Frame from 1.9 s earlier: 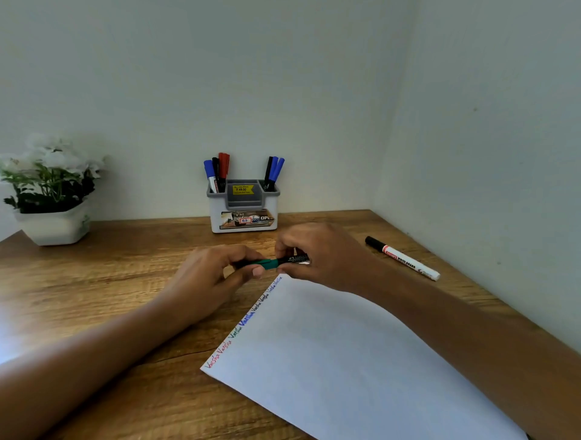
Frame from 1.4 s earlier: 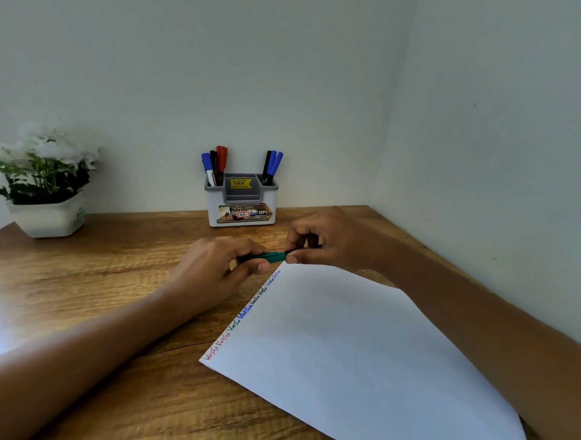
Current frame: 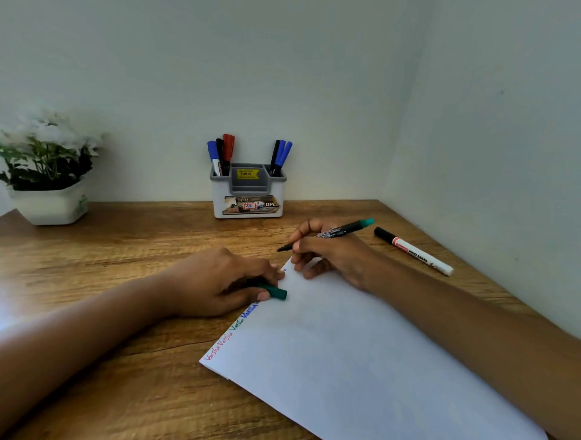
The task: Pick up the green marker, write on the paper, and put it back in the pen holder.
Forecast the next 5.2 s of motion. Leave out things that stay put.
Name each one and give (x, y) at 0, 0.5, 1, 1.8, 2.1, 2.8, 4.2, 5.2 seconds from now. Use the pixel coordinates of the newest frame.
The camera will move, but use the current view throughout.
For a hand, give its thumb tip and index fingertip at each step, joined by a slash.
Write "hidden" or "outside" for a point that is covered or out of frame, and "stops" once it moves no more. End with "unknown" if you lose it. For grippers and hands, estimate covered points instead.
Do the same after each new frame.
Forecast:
green marker with black barrel: (330, 234) (326, 228) (323, 226) (325, 223) (323, 223) (324, 218) (326, 223) (334, 197)
green marker cap: (271, 291) (271, 288) (270, 285) (269, 285) (269, 285) (269, 285) (270, 286) (254, 230)
left hand: (273, 297)/(288, 282) (268, 294)/(286, 282) (268, 293)/(286, 281) (268, 293)/(286, 280) (269, 293)/(287, 281) (268, 293)/(286, 280) (269, 291)/(287, 279) (259, 240)/(265, 249)
right hand: (291, 247)/(291, 242) (293, 253)/(291, 252) (291, 255)/(289, 255) (294, 253)/(292, 253) (292, 253)/(289, 254) (292, 240)/(293, 247) (293, 250)/(294, 254) (307, 206)/(301, 213)

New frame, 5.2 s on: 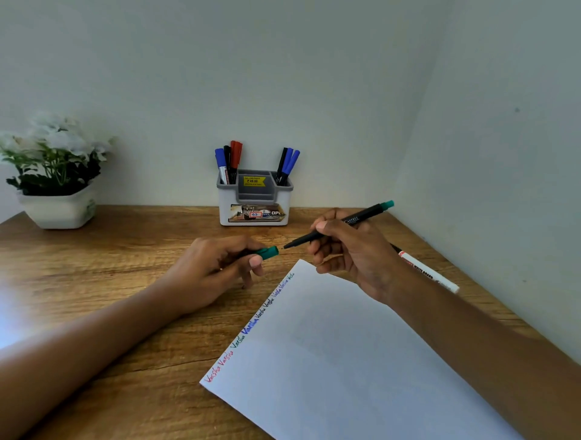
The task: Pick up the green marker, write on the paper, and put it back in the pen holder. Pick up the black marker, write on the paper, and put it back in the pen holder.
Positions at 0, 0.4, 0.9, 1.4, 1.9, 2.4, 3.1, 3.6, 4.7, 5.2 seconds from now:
green marker with black barrel: (343, 223) (324, 240) (331, 224) (339, 189) (300, 171) (288, 168) (294, 178) stops
green marker cap: (262, 254) (275, 259) (282, 244) (345, 215) (313, 179) (293, 157) (298, 171) stops
black marker with white barrel: (422, 269) (422, 269) (422, 269) (422, 269) (422, 269) (424, 268) (426, 268) (355, 256) (306, 259) (382, 277)
black marker cap: (396, 249) (396, 249) (396, 249) (396, 249) (396, 249) (395, 249) (393, 249) (330, 246) (274, 251) (278, 258)
left hand: (266, 257)/(270, 265) (273, 264)/(279, 271) (280, 248)/(290, 255) (254, 202)/(240, 172) (247, 223)/(229, 177) (245, 222)/(229, 176) (292, 310)/(280, 257) (289, 314)/(279, 250) (274, 251)/(271, 240) (275, 253)/(274, 240)
right hand: (315, 222)/(308, 230) (290, 241)/(297, 249) (292, 229)/(299, 233) (335, 175)/(324, 196) (306, 165)/(306, 163) (269, 172)/(294, 166) (387, 246)/(393, 239) (341, 259)/(344, 252) (291, 255)/(293, 256) (347, 257)/(348, 281)

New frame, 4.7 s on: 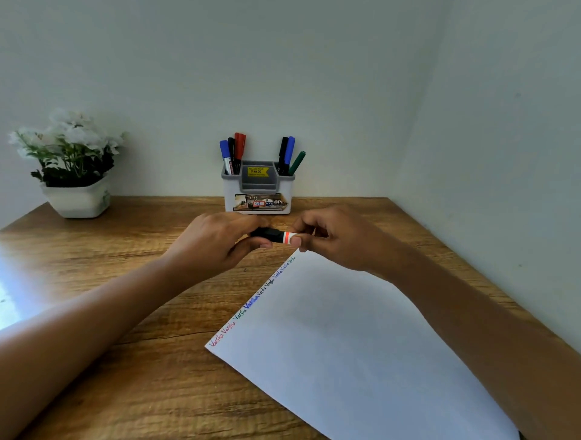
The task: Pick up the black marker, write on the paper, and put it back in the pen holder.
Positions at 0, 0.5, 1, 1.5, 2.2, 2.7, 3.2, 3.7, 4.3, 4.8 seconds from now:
black marker with white barrel: (295, 239) (366, 256) (368, 198) (326, 222) (323, 226) (326, 224) (326, 224) (327, 224) (329, 222) (330, 220)
black marker cap: (269, 234) (271, 239) (274, 260) (272, 276) stops
left hand: (271, 235)/(270, 225) (271, 236)/(271, 225) (279, 268)/(294, 251) (282, 287)/(299, 272) stops
right hand: (288, 239)/(290, 241) (340, 241)/(342, 263) (359, 188)/(343, 176) (303, 237)/(301, 235) (303, 246)/(300, 243) (306, 243)/(303, 241) (306, 242)/(304, 241) (306, 241)/(304, 240) (308, 239)/(305, 237) (307, 236)/(310, 236)

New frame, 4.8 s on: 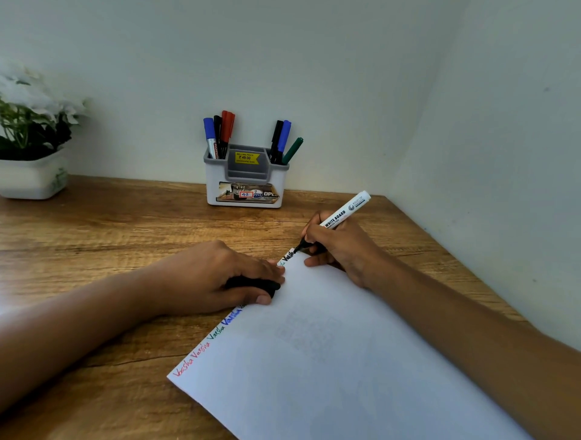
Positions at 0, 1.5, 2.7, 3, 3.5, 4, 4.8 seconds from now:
black marker with white barrel: (333, 220) (316, 205) (324, 178) (341, 105) (284, 142) (285, 149) (283, 154)
black marker cap: (260, 285) (253, 233) (282, 205) (363, 140) (321, 140) (291, 140) (291, 142)
left hand: (272, 298)/(291, 277) (256, 240)/(274, 241) (270, 213)/(285, 217) (235, 181)/(222, 139) (234, 204)/(211, 150) (234, 204)/(211, 150) (232, 321)/(229, 250)
right hand: (301, 235)/(305, 236) (287, 218)/(287, 208) (308, 176)/(306, 175) (350, 103)/(333, 114) (291, 129)/(294, 120) (268, 127)/(299, 122) (309, 280)/(302, 256)

